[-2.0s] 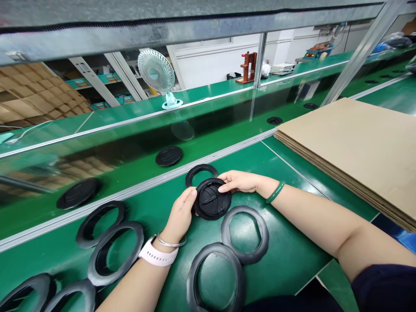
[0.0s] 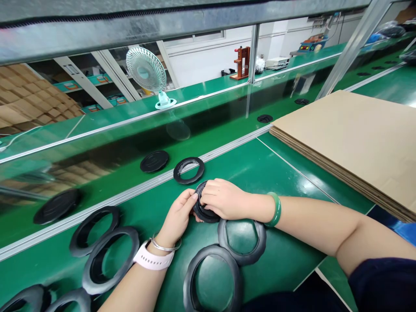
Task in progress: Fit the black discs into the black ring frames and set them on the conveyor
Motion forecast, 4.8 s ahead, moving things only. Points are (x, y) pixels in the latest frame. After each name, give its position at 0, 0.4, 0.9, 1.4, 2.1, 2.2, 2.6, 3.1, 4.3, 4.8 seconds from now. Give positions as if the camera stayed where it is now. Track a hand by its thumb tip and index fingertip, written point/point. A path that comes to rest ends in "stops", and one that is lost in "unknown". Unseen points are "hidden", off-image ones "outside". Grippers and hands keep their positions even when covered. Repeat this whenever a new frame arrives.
black round vent (disc in ring frame): (208, 202) (207, 198) (205, 193) (207, 197) (211, 199) (212, 199) (212, 199) (212, 199) (209, 176) (208, 154)
black ring frame: (189, 171) (189, 171) (189, 171) (189, 171) (189, 171) (189, 171) (189, 171) (189, 171) (184, 171) (206, 202)
left hand: (199, 194)/(200, 200) (190, 191)/(199, 190) (197, 193)/(195, 192) (197, 191)/(195, 197) (199, 192)/(199, 197) (199, 192)/(200, 197) (198, 192)/(200, 196) (197, 192)/(200, 193) (195, 196)/(192, 179) (213, 214)/(213, 209)
right hand: (203, 206)/(205, 204) (205, 198)/(206, 198) (211, 171)/(207, 175) (206, 187)/(205, 189) (213, 169)/(211, 178) (213, 169)/(211, 178) (211, 171)/(210, 179) (211, 173)/(209, 179) (217, 163)/(216, 164) (223, 151)/(224, 146)

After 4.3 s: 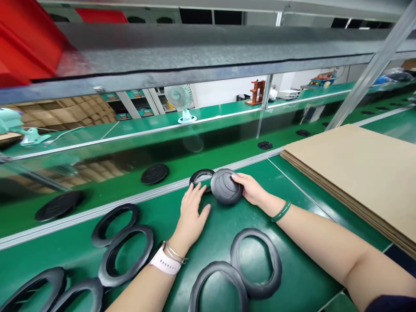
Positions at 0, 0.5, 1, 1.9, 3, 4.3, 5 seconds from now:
black round vent (disc in ring frame): (226, 186) (221, 170) (201, 155) (200, 160) stops
black ring frame: (203, 180) (221, 210) (209, 193) (210, 195) (213, 199) (217, 202) (218, 203)
black disc: (265, 145) (265, 145) (265, 145) (265, 145) (251, 146) (230, 193) (223, 200)
left hand: (208, 204)/(207, 188) (224, 224)/(224, 220) (204, 198)/(214, 203) (206, 198)/(213, 203) (202, 194)/(210, 194) (220, 218)/(213, 202) (222, 220)/(214, 200)
right hand: (232, 177)/(229, 178) (237, 166)/(238, 162) (213, 165)/(209, 159) (219, 154)/(219, 152) (252, 145)/(252, 146) (225, 193)/(224, 194) (219, 205)/(220, 205)

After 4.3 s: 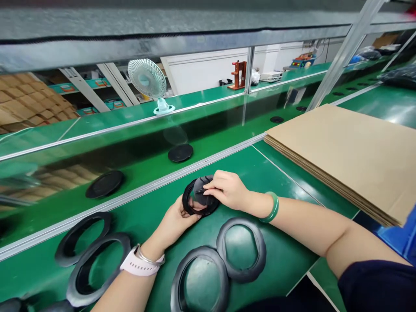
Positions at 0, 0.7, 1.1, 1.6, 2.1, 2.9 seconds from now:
black disc: (203, 191) (200, 198) (201, 198) (201, 197) (201, 195) (204, 199)
left hand: (204, 214)/(197, 197) (206, 215)/(197, 195) (206, 215)/(197, 196) (208, 214)/(197, 197) (206, 211)/(194, 196) (200, 202)/(195, 193)
right hand: (205, 188)/(205, 188) (201, 201)/(203, 200) (201, 201)/(203, 200) (202, 201)/(201, 197) (202, 190)/(198, 179) (200, 198)/(202, 187)

